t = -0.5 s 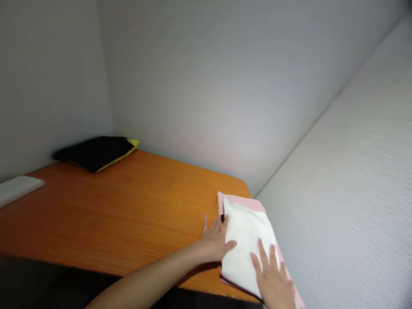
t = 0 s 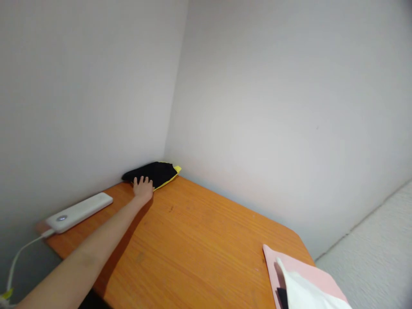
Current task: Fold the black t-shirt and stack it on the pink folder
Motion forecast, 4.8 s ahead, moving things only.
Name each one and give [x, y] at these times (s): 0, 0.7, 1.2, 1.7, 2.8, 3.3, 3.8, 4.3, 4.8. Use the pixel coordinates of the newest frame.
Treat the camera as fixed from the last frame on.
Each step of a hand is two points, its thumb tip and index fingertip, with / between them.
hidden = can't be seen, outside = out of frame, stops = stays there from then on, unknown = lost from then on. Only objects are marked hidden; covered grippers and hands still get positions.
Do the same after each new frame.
black t-shirt with white logo: [151, 173] [187, 293] outside outside outside [186, 273] [188, 273] [197, 280] [171, 274]
left hand: [183, 178]/[180, 171] [178, 261]/[182, 252] [178, 287]/[168, 292] outside [165, 158]/[167, 157] [189, 219]/[191, 208] outside outside [124, 299]/[121, 292]

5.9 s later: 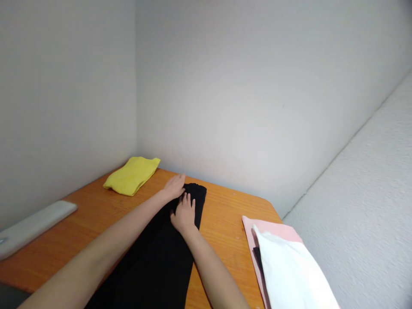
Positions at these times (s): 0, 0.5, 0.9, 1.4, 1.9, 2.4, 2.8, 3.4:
black t-shirt with white logo: [161, 253] [158, 267] [160, 269] [164, 269] [194, 254] [324, 304] [291, 281] [291, 281]
yellow t-shirt: [132, 174] [132, 174] [132, 174] [132, 174] [132, 174] [132, 174] [132, 174] [154, 210]
left hand: [186, 186]/[184, 180] [172, 215]/[177, 202] outside/[125, 295] [145, 230]/[144, 224] [199, 217]/[194, 209] [289, 262]/[265, 228] [204, 214]/[200, 202] [165, 212]/[163, 214]
right hand: [171, 211]/[181, 199] [174, 220]/[182, 205] outside/[164, 301] [208, 251]/[205, 255] [216, 249]/[222, 240] [346, 301]/[355, 298] [269, 286]/[273, 257] unknown

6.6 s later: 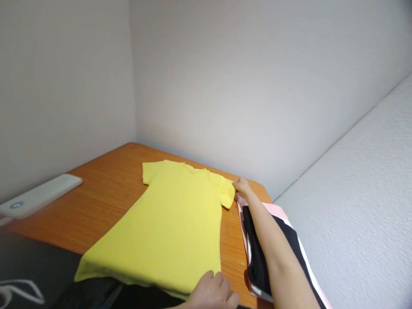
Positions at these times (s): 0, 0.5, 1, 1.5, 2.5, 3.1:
yellow t-shirt: [171, 227] [140, 221] [144, 221] [147, 216] [155, 230] [157, 229]
left hand: [230, 304]/[229, 302] [163, 278]/[163, 265] unknown
right hand: [230, 180]/[233, 180] [198, 149]/[201, 149] [152, 163]/[156, 159] [147, 183]/[163, 172] [175, 187]/[183, 178] [171, 283]/[175, 266]

